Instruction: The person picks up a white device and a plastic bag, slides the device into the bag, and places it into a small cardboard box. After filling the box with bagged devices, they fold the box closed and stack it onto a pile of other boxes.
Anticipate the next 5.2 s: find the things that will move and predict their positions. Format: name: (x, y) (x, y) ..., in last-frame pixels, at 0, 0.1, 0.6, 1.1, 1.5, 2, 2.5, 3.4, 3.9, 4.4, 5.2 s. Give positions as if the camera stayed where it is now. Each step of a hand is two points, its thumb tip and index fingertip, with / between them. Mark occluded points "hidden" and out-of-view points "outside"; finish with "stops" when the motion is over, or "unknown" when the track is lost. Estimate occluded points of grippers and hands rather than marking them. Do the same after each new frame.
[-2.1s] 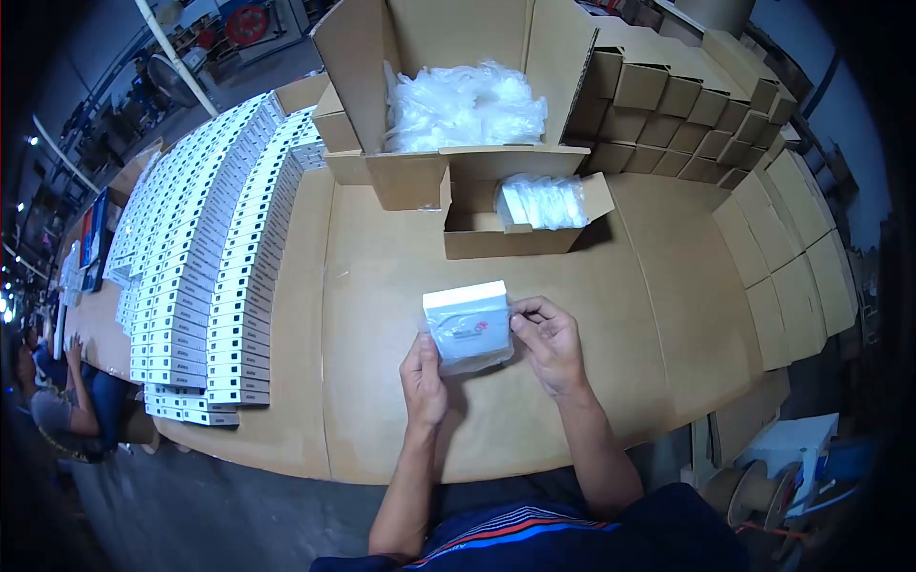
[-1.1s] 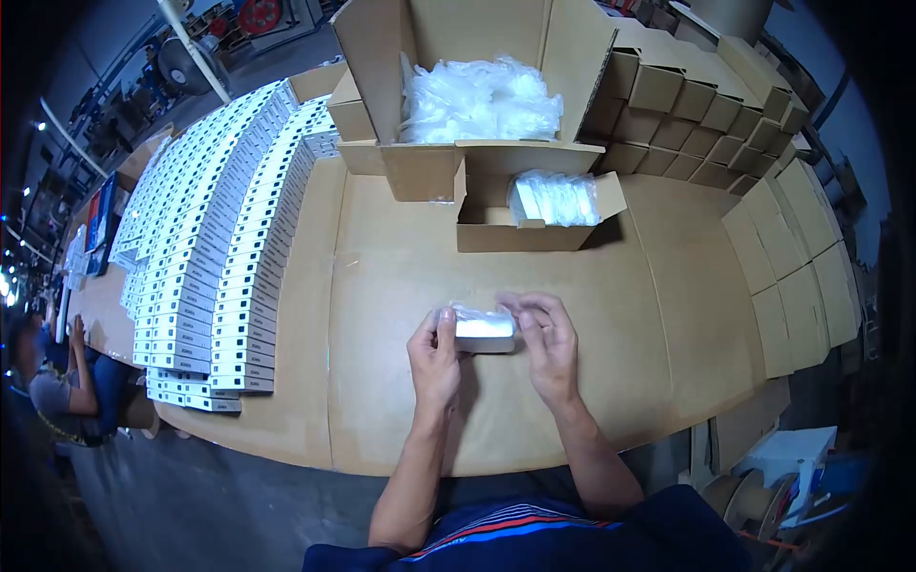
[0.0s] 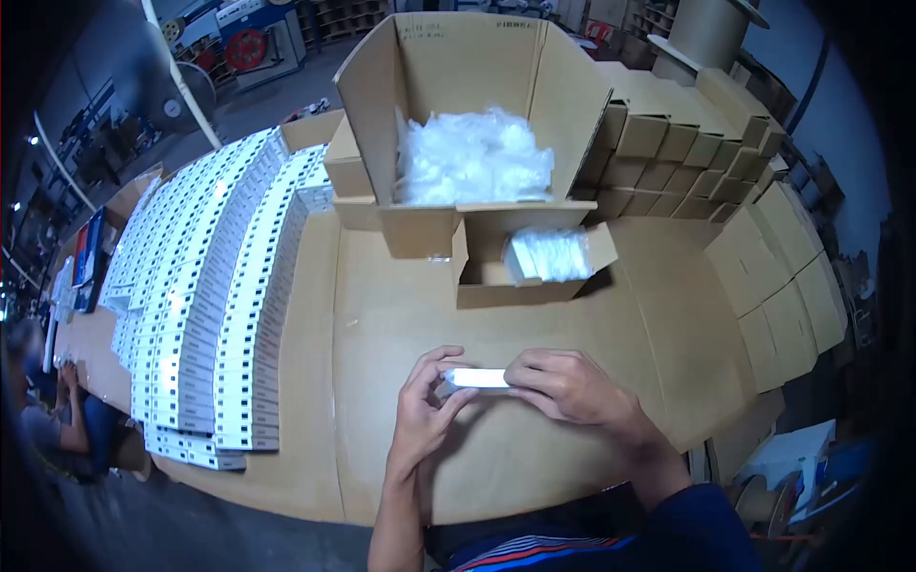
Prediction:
white square device: (478, 379) (491, 338) (514, 253) stops
clear plastic bag: (475, 379) (487, 339) (512, 252) stops
white square device: hidden hidden hidden hidden hidden (313, 199) (283, 179) (503, 92) (528, 59) (563, 138) (531, 362)
clear plastic bag: hidden hidden hidden hidden hidden hidden hidden (456, 124) (476, 88) (475, 148) (497, 413)
left hand: (470, 389)/(462, 358) (467, 365)/(448, 325) (485, 332)/(464, 276) (371, 295)/(366, 270) (315, 200)/(310, 180) (315, 214)/(306, 198) (301, 215)/(277, 211) (425, 113)/(420, 120) (481, 128)/(439, 87) (448, 150)/(449, 159) (473, 406)/(454, 391)
right hand: (517, 393)/(514, 379) (528, 352)/(532, 339) (517, 272)/(521, 262) (505, 281)/(510, 271) (313, 221)/(292, 185) (332, 200)/(327, 169) (282, 185)/(272, 163) (488, 109)/(494, 110) (510, 69)/(515, 76) (524, 163)/(538, 161) (514, 394)/(515, 386)

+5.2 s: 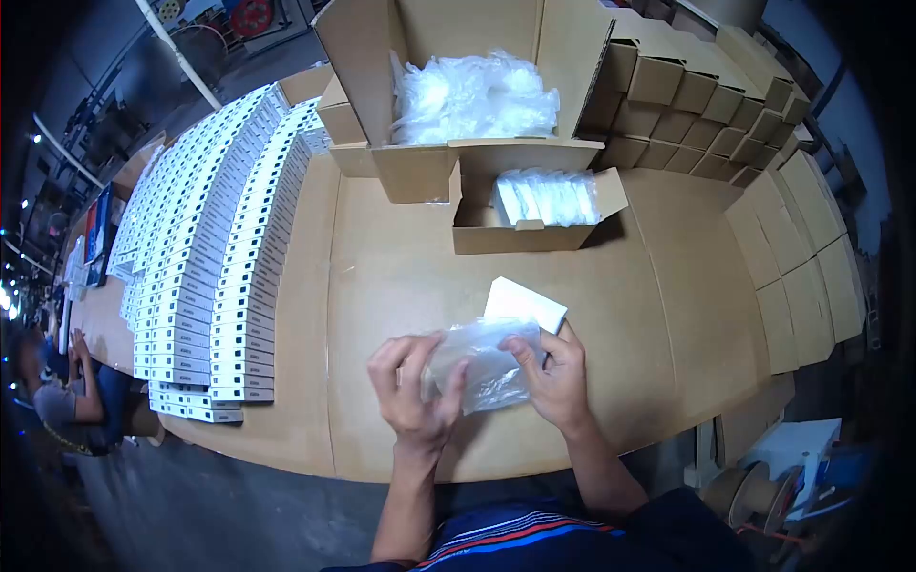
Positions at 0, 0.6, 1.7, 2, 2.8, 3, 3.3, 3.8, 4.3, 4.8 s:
white square device: (525, 310) (531, 319) (538, 342) (554, 325) (524, 277) (510, 306) (512, 313) (480, 330) (478, 342) (493, 339)
clear plastic bag: (484, 365) (500, 364) (506, 380) (488, 340) (494, 355) (480, 360) (478, 360) (484, 367) (477, 338) (491, 332)
left hand: (456, 355)/(433, 337) (484, 347)/(473, 342) (494, 334)/(492, 307) (415, 310)/(413, 292) (506, 371)/(484, 344) (498, 367)/(476, 336) (496, 371)/(474, 338) (449, 348)/(460, 326) (424, 330)/(441, 299) (468, 331)/(471, 321)
right hand: (504, 345)/(507, 337) (509, 353)/(522, 343) (530, 371)/(531, 365) (538, 359)/(543, 356) (548, 296)/(591, 268) (534, 317)/(563, 291) (527, 313)/(547, 283) (504, 307)/(506, 288) (523, 320)/(522, 311) (527, 315)/(527, 311)

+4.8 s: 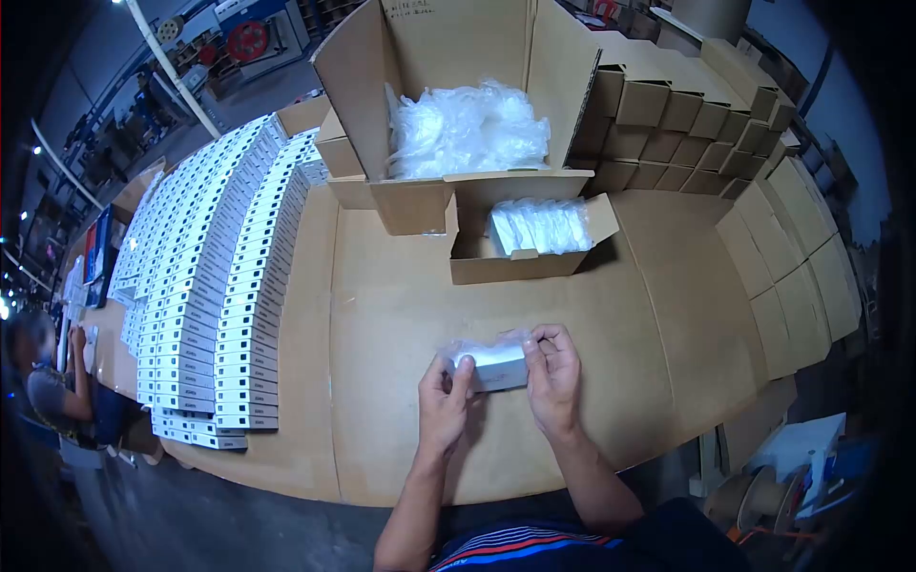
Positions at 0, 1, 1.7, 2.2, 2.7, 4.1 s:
white square device: (492, 366) (488, 367) (491, 350) (499, 217) (484, 232) hidden
clear plastic bag: (490, 359) (485, 366) (487, 352) (499, 215) (484, 232) hidden
left hand: (468, 359)/(471, 349) (487, 387)/(457, 326) (474, 365)/(464, 334) (476, 306)/(455, 249) (469, 307)/(439, 253) (305, 189)/(297, 179)
right hand: (524, 342)/(524, 338) (496, 379)/(495, 356) (513, 363)/(515, 345) (504, 246)/(516, 235) (493, 247)/(498, 247) (313, 178)/(289, 144)

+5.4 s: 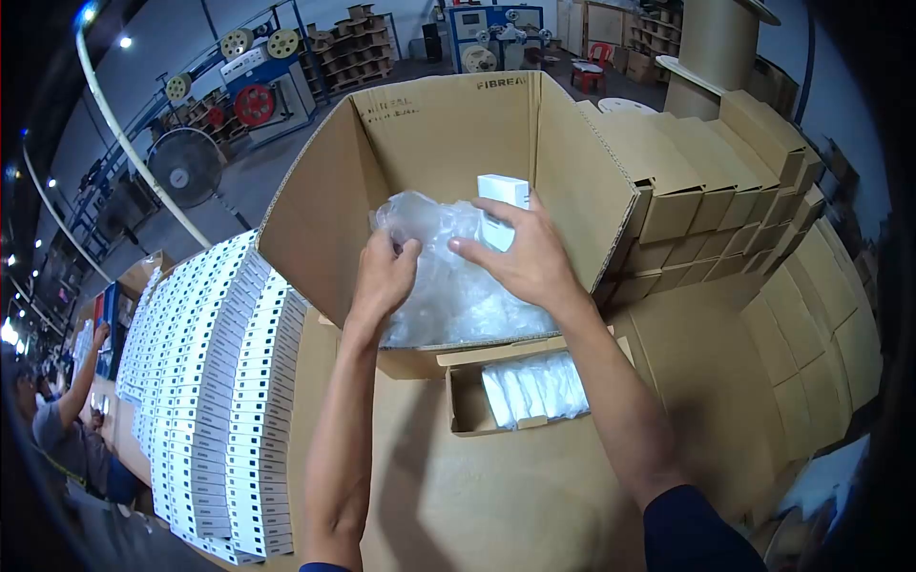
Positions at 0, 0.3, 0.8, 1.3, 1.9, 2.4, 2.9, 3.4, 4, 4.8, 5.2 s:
white square device: (502, 197) (501, 189) (574, 416) (534, 510) (532, 520) (552, 505) (568, 506) (485, 564) (489, 546) (466, 524) (476, 525)
clear plastic bag: (425, 233) (427, 227) (471, 445) (485, 546) (495, 549) (489, 536) (497, 558) (505, 554) (497, 554) (479, 553) (480, 541)
left hand: (406, 244)/(407, 236) (396, 248)/(405, 233) (425, 457)/(427, 419) (431, 538)/(449, 527) (479, 540)/(472, 543) (457, 561)/(438, 516) (497, 560)/(480, 544) (503, 565)/(491, 538) (501, 564)/(491, 536) (438, 535)/(463, 523) (433, 534)/(455, 510)
right hand: (459, 246)/(480, 205) (477, 224)/(483, 224) (516, 451)/(514, 443) (514, 546)/(520, 536) (511, 548)/(519, 537) (526, 537)/(532, 528) (590, 516)/(571, 496) (514, 570)/(548, 548) (519, 545)/(541, 527) (514, 523)/(512, 508) (517, 531)/(514, 523)

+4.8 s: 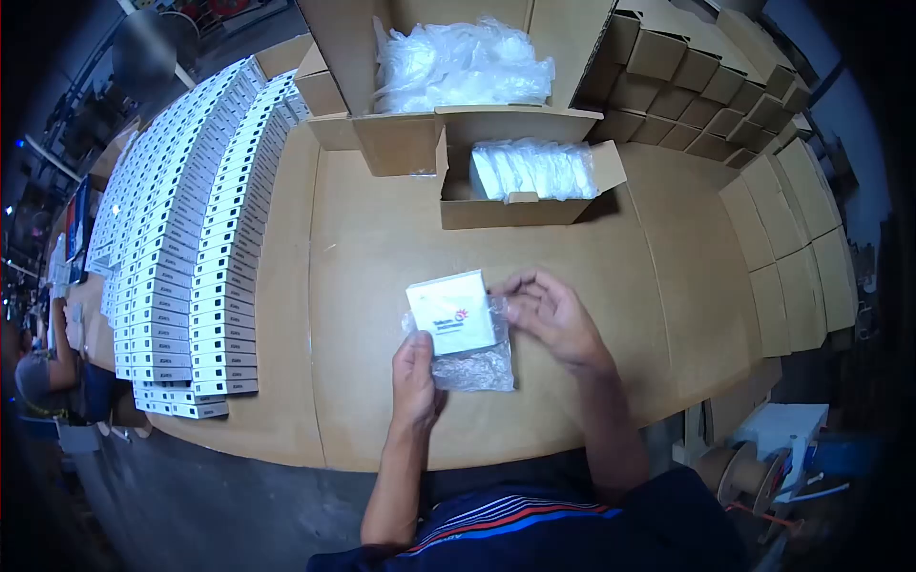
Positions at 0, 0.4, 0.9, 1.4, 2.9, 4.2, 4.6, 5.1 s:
white square device: (452, 313) (464, 312) (472, 326) (468, 338) (464, 335) (500, 225) (475, 156) (467, 168)
clear plastic bag: (467, 353) (468, 335) (472, 333) (469, 335) (461, 325) (491, 222) (475, 149) (467, 168)
left hand: (420, 330)/(447, 321) (416, 322)/(439, 303) (422, 321)/(433, 288) (431, 321)/(443, 296) (424, 313)/(442, 318) (460, 290)/(438, 228) (460, 249)/(429, 191) (456, 252)/(427, 192)
right hand: (508, 305)/(505, 290) (511, 320)/(507, 310) (523, 321)/(518, 318) (499, 330)/(497, 314) (502, 338)/(494, 320) (525, 244)/(536, 225) (482, 184)/(492, 163) (468, 185)/(480, 188)

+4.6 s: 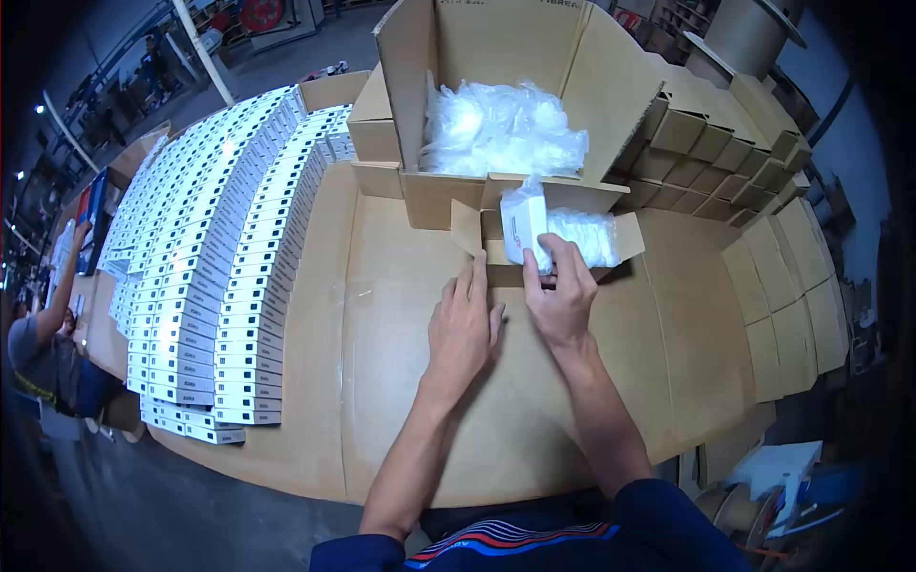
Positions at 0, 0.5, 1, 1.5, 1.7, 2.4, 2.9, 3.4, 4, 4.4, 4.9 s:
clear plastic bag: (525, 222) (510, 234) stops
white square device: hidden hidden hidden (347, 144) (351, 133) (278, 163) (506, 112) (565, 66) (598, 114) (571, 279) (587, 337)
clear plastic bag: hidden hidden hidden hidden hidden hidden hidden (514, 86) (513, 128) (512, 320) (541, 358)
left hand: (500, 308)/(479, 254) (495, 310)/(475, 254) (465, 295)/(472, 259) (338, 146)/(342, 135) (359, 141)/(359, 127) (292, 193)/(276, 181) (455, 162)/(446, 160) (499, 92)/(482, 92) (478, 137)/(475, 151) (470, 296)/(484, 297) (527, 369)/(528, 337)
right hand: (529, 254)/(541, 237) (510, 250)/(521, 254) (494, 283)/(512, 249) (336, 178)/(317, 140) (341, 162)/(326, 128) (287, 176)/(291, 114) (515, 134)/(498, 130) (544, 95)/(545, 78) (581, 118)/(569, 135) (554, 318)/(557, 317) (562, 381)/(571, 370)

